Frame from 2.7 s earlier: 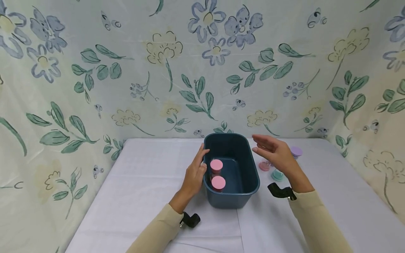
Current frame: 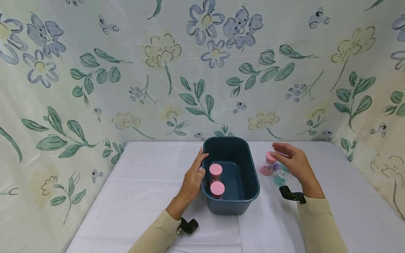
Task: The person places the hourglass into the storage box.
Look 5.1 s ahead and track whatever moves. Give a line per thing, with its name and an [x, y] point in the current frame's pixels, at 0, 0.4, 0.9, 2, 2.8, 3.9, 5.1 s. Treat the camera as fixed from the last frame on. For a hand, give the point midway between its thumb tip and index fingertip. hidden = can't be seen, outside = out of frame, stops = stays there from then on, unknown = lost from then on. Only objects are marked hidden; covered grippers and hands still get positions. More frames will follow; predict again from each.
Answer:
pink hourglass: [269, 163] [269, 163] [269, 163] [267, 165] [264, 165] [258, 159] [257, 149]
right hand: [277, 149] [275, 151] [273, 155] [270, 159] [270, 157] [266, 148] [266, 139]

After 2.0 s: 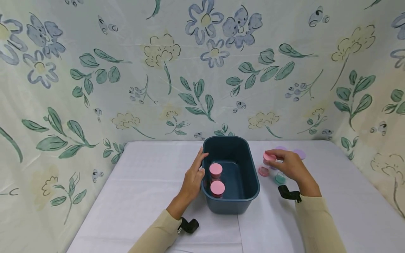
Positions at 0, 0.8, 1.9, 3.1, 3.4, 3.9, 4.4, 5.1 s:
pink hourglass: [266, 164] [266, 163] [261, 156] [262, 146] [261, 143] [259, 139] [250, 138] [242, 139]
right hand: [270, 158] [270, 156] [265, 148] [266, 138] [265, 134] [263, 131] [255, 130] [246, 130]

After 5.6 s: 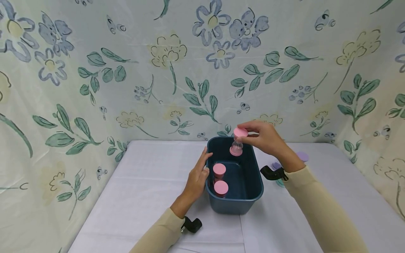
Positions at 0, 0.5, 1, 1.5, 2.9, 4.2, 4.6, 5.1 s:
pink hourglass: [238, 141] [231, 145] [226, 148] [222, 150] [219, 155] [220, 159] stops
right hand: [241, 133] [233, 136] [228, 139] [222, 142] [220, 149] [220, 157] stops

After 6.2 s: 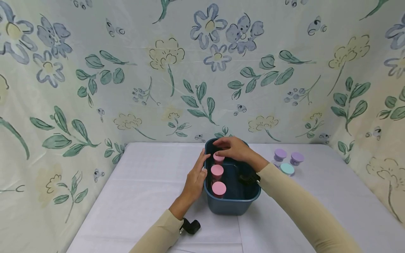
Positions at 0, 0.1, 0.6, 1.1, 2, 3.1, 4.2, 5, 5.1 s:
right hand: [218, 149] [218, 149] [223, 146] [232, 145] [252, 149] [274, 155] [291, 158] [289, 166] [289, 166]

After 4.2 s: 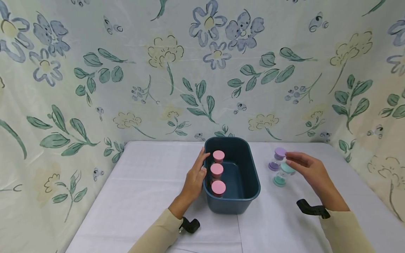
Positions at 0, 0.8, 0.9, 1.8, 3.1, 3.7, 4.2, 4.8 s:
teal hourglass: [283, 174] [284, 173] [284, 173] [283, 172] [276, 161] [276, 159] [273, 156] [258, 158]
right hand: [291, 157] [290, 165] [290, 166] [289, 164] [283, 154] [284, 152] [281, 149] [265, 151]

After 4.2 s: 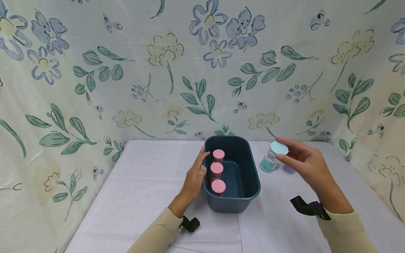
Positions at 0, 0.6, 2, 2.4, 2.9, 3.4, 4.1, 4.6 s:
teal hourglass: [273, 157] [258, 158] [236, 180] [235, 183] [235, 184] [234, 185] stops
right hand: [282, 149] [266, 151] [237, 177] [236, 179] [235, 181] [235, 183] [236, 187] [235, 189]

